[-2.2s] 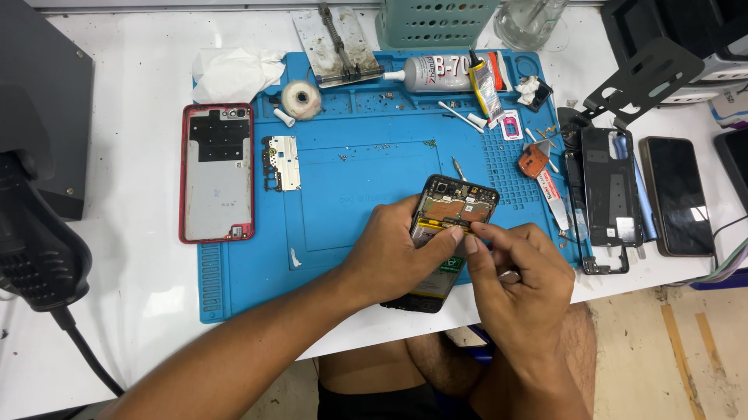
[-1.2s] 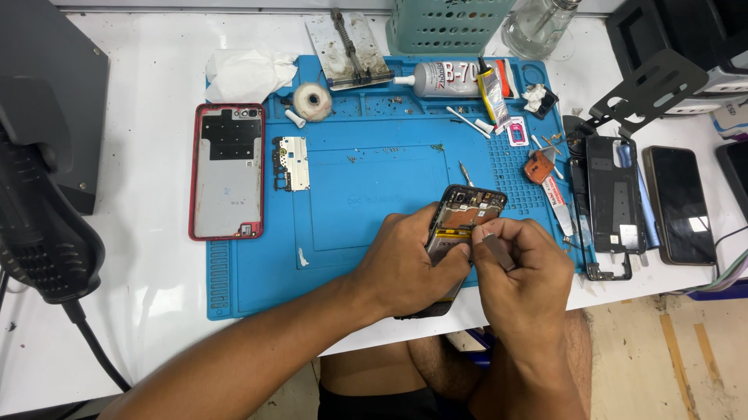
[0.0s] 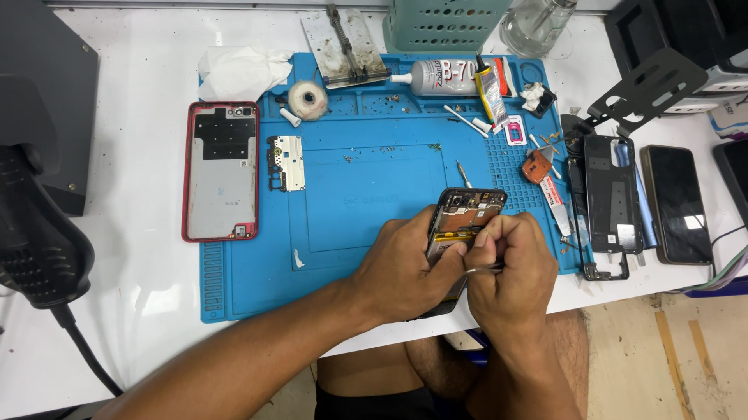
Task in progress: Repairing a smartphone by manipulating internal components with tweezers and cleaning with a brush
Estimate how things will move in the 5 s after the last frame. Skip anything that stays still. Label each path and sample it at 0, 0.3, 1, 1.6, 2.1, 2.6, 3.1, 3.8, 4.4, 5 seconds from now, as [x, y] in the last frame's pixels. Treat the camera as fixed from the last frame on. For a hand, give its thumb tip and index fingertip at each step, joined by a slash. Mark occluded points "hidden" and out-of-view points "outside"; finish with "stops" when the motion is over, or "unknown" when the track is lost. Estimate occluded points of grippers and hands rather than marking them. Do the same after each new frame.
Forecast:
opened smartphone with exposed battery: [453, 251] [454, 250] [445, 248] [444, 250] [442, 248] [440, 247] [440, 248] [443, 251] [443, 255] [437, 255]
long metal tweezers: [483, 270] [512, 275] [593, 260] [619, 290] [540, 347] [599, 296] [593, 319] [589, 280] [568, 295] [558, 274]
left hand: [459, 235]/[462, 234] [457, 245]/[466, 220] [450, 238]/[466, 210] [450, 238]/[462, 219] [446, 234]/[462, 219] [446, 232]/[458, 221] [445, 231]/[459, 219] [452, 235]/[462, 222] [463, 233]/[467, 227] [457, 234]/[467, 228]
right hand: [485, 229]/[485, 242] [496, 233]/[488, 249] [528, 244]/[523, 249] [518, 304]/[540, 273] [500, 375]/[510, 372] [612, 303]/[529, 314] [524, 340]/[555, 313] [530, 257]/[550, 256] [509, 261]/[530, 259] [501, 256]/[522, 250]

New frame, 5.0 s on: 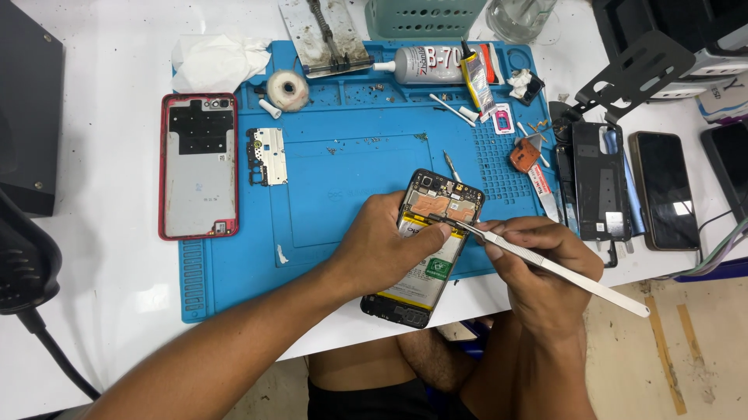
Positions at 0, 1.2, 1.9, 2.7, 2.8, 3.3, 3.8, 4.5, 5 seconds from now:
long metal tweezers: [547, 265] [537, 259] [539, 262] [530, 254] [531, 255] [538, 260] [534, 256] stops
left hand: [444, 227]/[455, 219] [450, 224]/[449, 232] [448, 222]/[447, 228] [444, 220]/[448, 226] [447, 221]/[448, 227] [445, 220]/[445, 225] [449, 216]/[445, 223] [448, 218]/[441, 228] [446, 219]/[441, 233]

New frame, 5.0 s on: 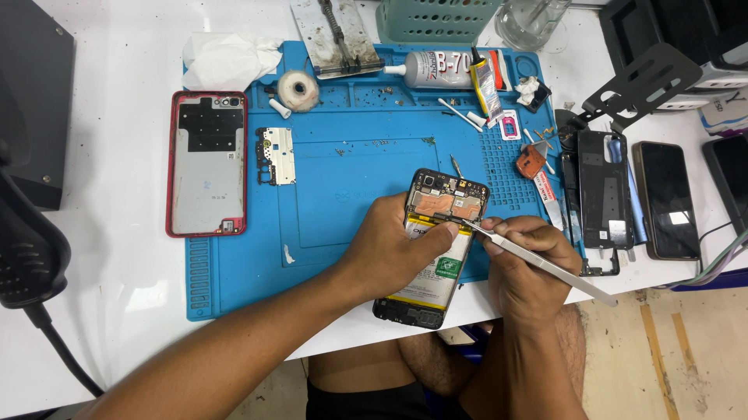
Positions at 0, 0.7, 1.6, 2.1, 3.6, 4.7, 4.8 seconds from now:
long metal tweezers: [535, 260] [554, 275] [535, 270] [528, 264] [529, 274] [536, 276] [536, 276]
left hand: [457, 223]/[450, 237] [458, 224]/[452, 227] [438, 226]/[447, 236] [435, 227]/[447, 234] [436, 235]/[451, 242] stops
right hand: [491, 245]/[516, 242] [498, 246]/[528, 249] [479, 247]/[507, 253] [473, 247]/[502, 252] [477, 253]/[504, 258] [485, 250]/[513, 259] [487, 250]/[515, 259]

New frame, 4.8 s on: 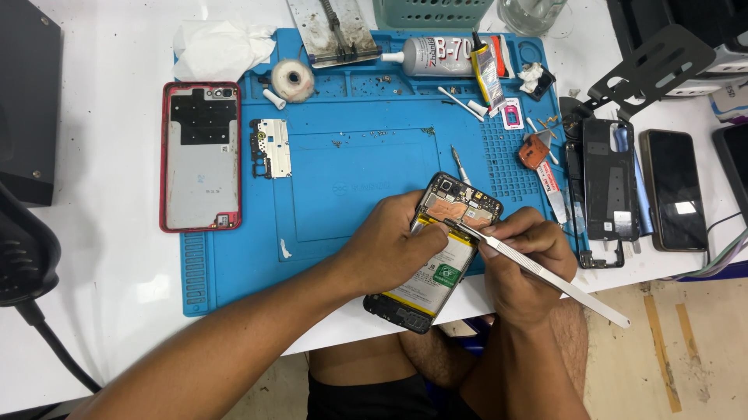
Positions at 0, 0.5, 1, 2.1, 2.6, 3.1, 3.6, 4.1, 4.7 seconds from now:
right hand: [488, 243]/[516, 252] [481, 246]/[509, 255] [471, 246]/[497, 254] [470, 247]/[498, 255] [470, 247]/[495, 252] [477, 248]/[503, 255] [473, 245]/[497, 255] [470, 247]/[497, 254] [480, 245]/[505, 254]

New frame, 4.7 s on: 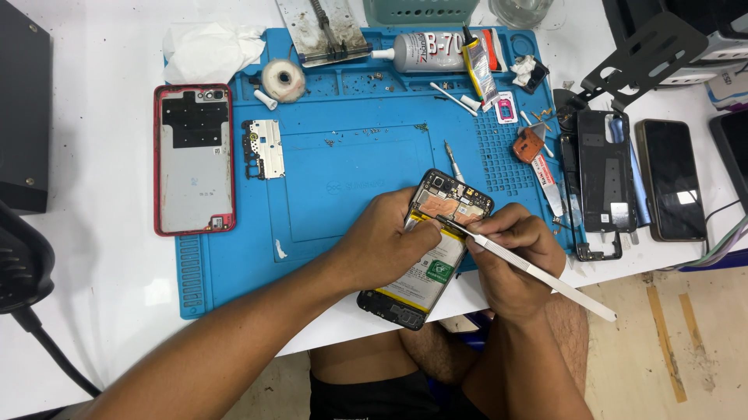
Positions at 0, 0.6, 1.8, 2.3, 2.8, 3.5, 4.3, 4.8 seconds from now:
left hand: [432, 228]/[444, 235] [431, 225]/[445, 234] [430, 224]/[448, 228] [431, 222]/[449, 225] [430, 226]/[449, 228] [437, 219]/[451, 219] [439, 218]/[447, 223] [440, 225]/[447, 230]
right hand: [475, 240]/[500, 248] [463, 240]/[489, 252] [466, 234]/[493, 248] [460, 235]/[486, 246] [466, 233]/[494, 241] [461, 236]/[487, 241] stops

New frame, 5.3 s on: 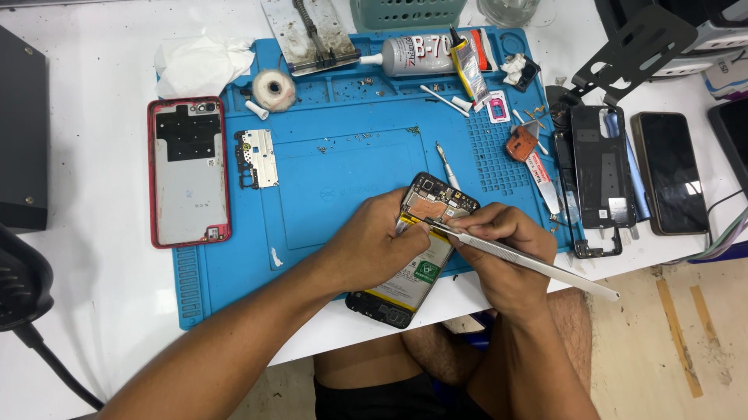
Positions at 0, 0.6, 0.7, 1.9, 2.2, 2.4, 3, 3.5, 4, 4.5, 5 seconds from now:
long metal tweezers: [521, 259] [517, 260] [520, 259] [523, 264] [522, 268] [523, 269] [526, 270] [527, 272] [535, 270] [584, 264] [544, 283]
left hand: [428, 227]/[438, 229] [431, 223]/[442, 221] [431, 222]/[444, 221] [422, 228]/[439, 232] [419, 229]/[443, 226] [420, 226]/[445, 219] [425, 226]/[450, 218] stops
right hand: [450, 239]/[477, 239] [450, 234]/[476, 237] [452, 234]/[478, 236] [449, 237]/[474, 241] [451, 240]/[474, 240] [453, 239]/[477, 240] [457, 244]/[478, 243] [457, 245]/[479, 243] [470, 238]/[496, 242] [505, 225]/[539, 228] [481, 251]/[503, 244]

